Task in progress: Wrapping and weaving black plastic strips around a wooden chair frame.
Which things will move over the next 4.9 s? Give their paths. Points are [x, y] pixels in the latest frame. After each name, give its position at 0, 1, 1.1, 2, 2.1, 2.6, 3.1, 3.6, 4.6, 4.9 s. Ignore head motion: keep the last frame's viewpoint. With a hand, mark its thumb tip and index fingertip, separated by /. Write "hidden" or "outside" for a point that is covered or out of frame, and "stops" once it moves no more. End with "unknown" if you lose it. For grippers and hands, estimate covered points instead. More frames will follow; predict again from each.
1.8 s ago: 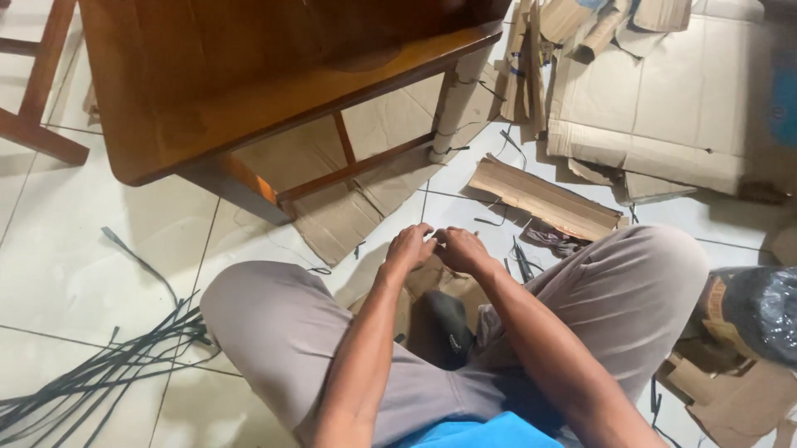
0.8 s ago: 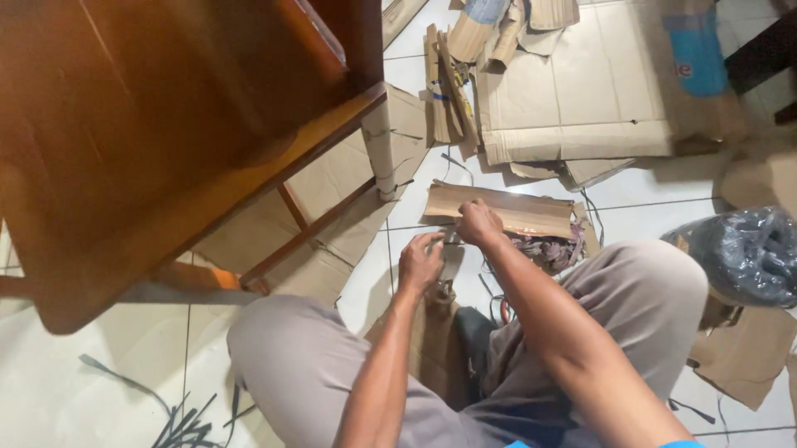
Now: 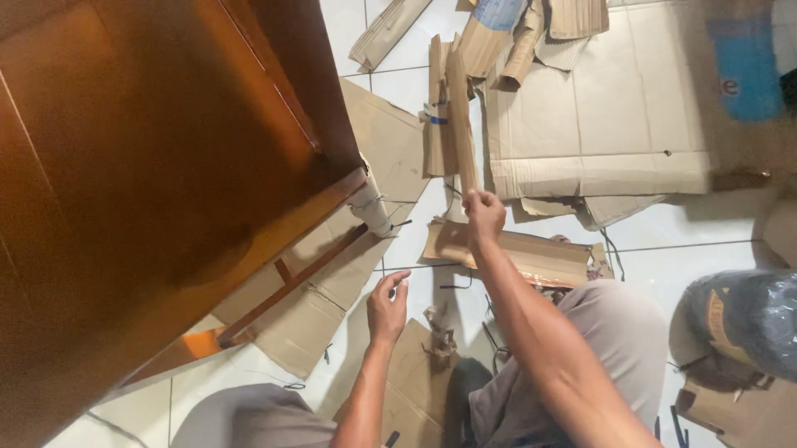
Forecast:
long folded cardboard strip: [462, 127] [407, 267] [404, 269] [333, 318] [336, 309] [303, 289] [292, 284] [298, 278] [304, 285] [301, 292]
left hand: [404, 283]/[411, 273] [399, 310]/[383, 279] [389, 315]/[377, 285] [343, 341]/[341, 330] [328, 335]/[326, 327] [281, 322]/[261, 291] [277, 300]/[262, 272] [283, 295]/[280, 284] [287, 305]/[291, 305] [301, 310]/[277, 308]
right hand: [469, 192]/[468, 193] [388, 342]/[387, 329] [392, 329]/[394, 318] [354, 317]/[352, 307] [352, 301]/[351, 298] [328, 278]/[322, 269] [312, 277]/[293, 265] [316, 279]/[295, 265] [324, 278]/[322, 272] [332, 278]/[322, 270]

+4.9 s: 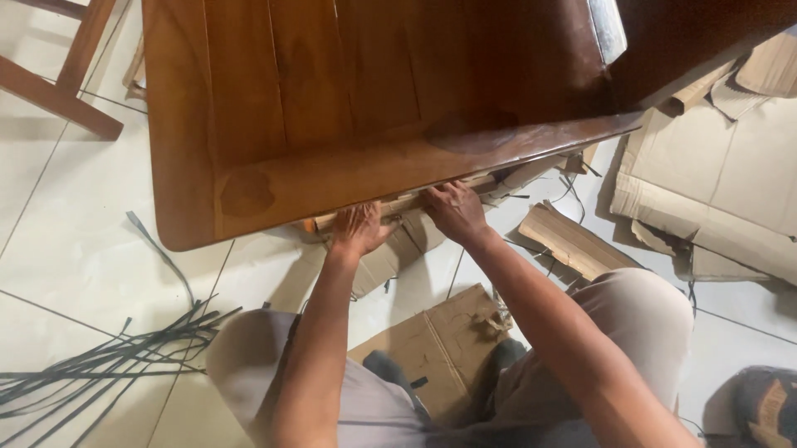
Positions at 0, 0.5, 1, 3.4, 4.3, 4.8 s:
long folded cardboard strip: [405, 203] [407, 204] [409, 204] hidden [454, 217] [454, 217]
left hand: [398, 218]/[373, 209] [388, 219]/[390, 204] [397, 222]/[388, 196] unknown
right hand: [430, 206]/[426, 194] [427, 209]/[425, 197] [430, 227]/[424, 182] [389, 334]/[380, 323] [399, 346]/[391, 338] [402, 344]/[394, 337]

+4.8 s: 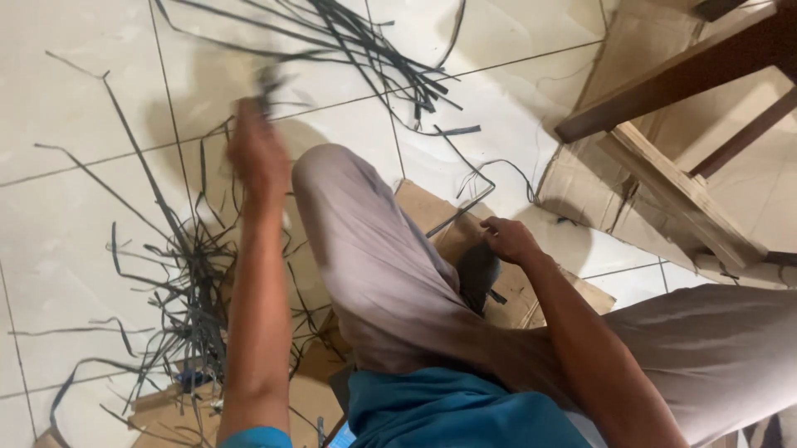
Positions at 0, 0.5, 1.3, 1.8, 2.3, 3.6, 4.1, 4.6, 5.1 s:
small bunch of short black plastic strips: [268, 90] [452, 165] [437, 172] [550, 125] stops
short black plastic strip: hidden hidden hidden [461, 148] [486, 180] hidden hidden hidden hidden
short black plastic strip: hidden hidden hidden hidden hidden hidden hidden [469, 198] [517, 206]
left hand: [271, 121]/[257, 102] [438, 174]/[449, 163] [441, 210]/[437, 202] [464, 150]/[461, 153] [487, 170]/[480, 170] [441, 203]/[439, 207] [443, 210]/[440, 216] [469, 184]/[466, 186] [501, 225]/[500, 225]
right hand: [486, 235]/[482, 227] [493, 235]/[490, 227] [491, 235]/[490, 229] [494, 219]/[491, 213] [492, 193]/[488, 198] [472, 244]/[470, 241] [477, 241]/[473, 238] [482, 224]/[478, 224] [535, 186]/[534, 185]

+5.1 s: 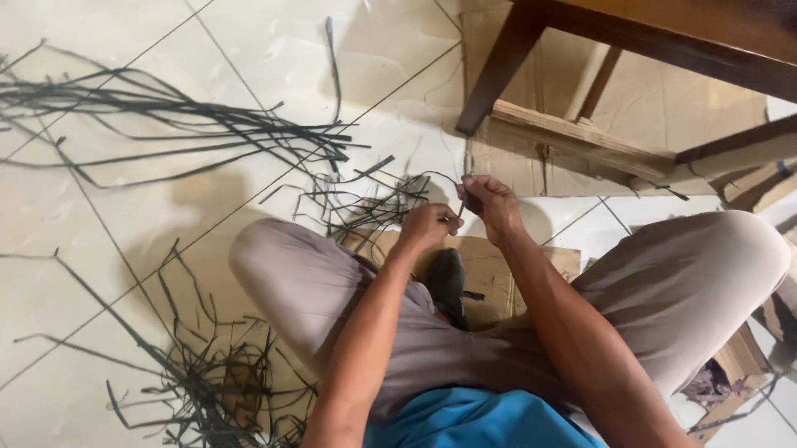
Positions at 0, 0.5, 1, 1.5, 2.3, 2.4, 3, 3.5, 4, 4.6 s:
long folded cardboard strip: [583, 139] [583, 139] [564, 116] [552, 124] [546, 136] [540, 138] [524, 150] [543, 132] [552, 126] [557, 127]
short black plastic strip: [462, 205] [552, 198] [585, 196] [589, 189] [590, 170] [592, 169] [579, 180] [591, 162] [601, 159] [605, 170]
left hand: [458, 228]/[457, 229] [540, 176]/[546, 167] [586, 139]/[599, 131] [573, 150]/[584, 138] [570, 170]/[580, 152] [570, 168]/[579, 152] [571, 163]/[576, 164] [598, 150]/[592, 149] [603, 159]/[604, 159] [603, 167]/[600, 166]
right hand: [468, 182]/[467, 181] [562, 182]/[561, 184] [587, 201]/[583, 201] [594, 187]/[591, 188] [605, 163]/[600, 169] [603, 162]/[599, 168] [596, 169]/[596, 174] [602, 168]/[595, 174] [608, 159]/[603, 169] [605, 176]/[600, 186]

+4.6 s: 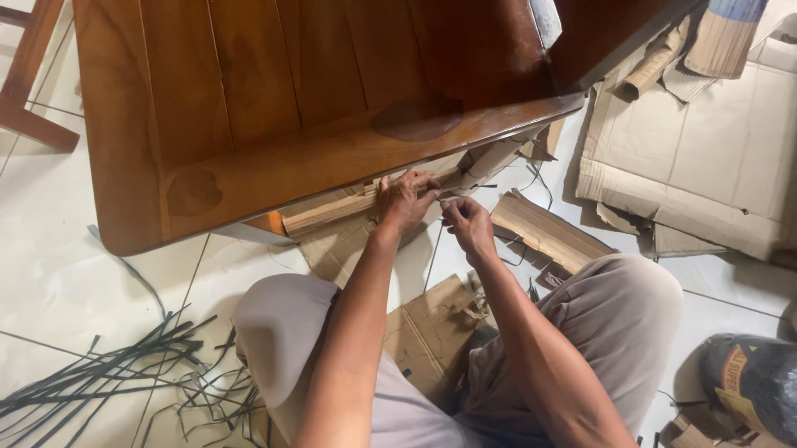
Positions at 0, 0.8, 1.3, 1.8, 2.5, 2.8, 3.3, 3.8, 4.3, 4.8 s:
short black plastic strip: [441, 195] [440, 191] [437, 190] [435, 188] [434, 189] [432, 189] [429, 187] [427, 186] [430, 185] [433, 178]
left hand: [438, 192]/[437, 192] [435, 194]/[437, 191] [434, 191]/[439, 186] [424, 189]/[432, 181] [430, 176]/[416, 192] [418, 179]/[421, 177] [414, 175]/[415, 177] [427, 175]/[420, 179] [431, 181]/[422, 178] [431, 181]/[427, 179]
right hand: [443, 203]/[446, 211] [444, 194]/[448, 192] [440, 193]/[437, 194] [443, 188]/[438, 195] [437, 191]/[438, 197] [437, 200]/[436, 199] [438, 209]/[433, 202] [437, 210]/[433, 200] [436, 207]/[434, 199] [434, 202]/[437, 183]

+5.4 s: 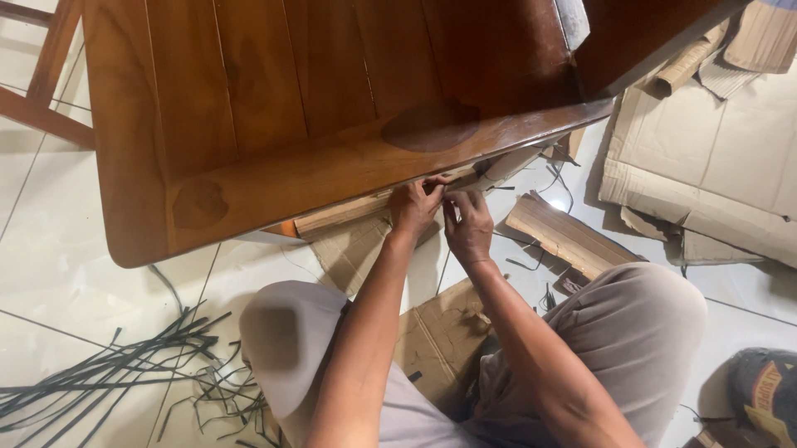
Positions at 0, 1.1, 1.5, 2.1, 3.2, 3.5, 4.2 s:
short black plastic strip: [443, 187] [444, 186] [436, 186] [440, 189] [439, 201] [438, 205] [444, 188]
left hand: [446, 189]/[438, 190] [444, 188]/[434, 194] [436, 188]/[437, 193] [437, 195]/[439, 189] [430, 191]/[429, 190] [424, 183]/[417, 195] [402, 245]/[402, 242]
right hand: [446, 202]/[445, 198] [446, 188]/[452, 186] [444, 193]/[441, 188] [444, 196]/[442, 196] [442, 216]/[442, 221] [443, 227]/[443, 228] [417, 270]/[418, 264]

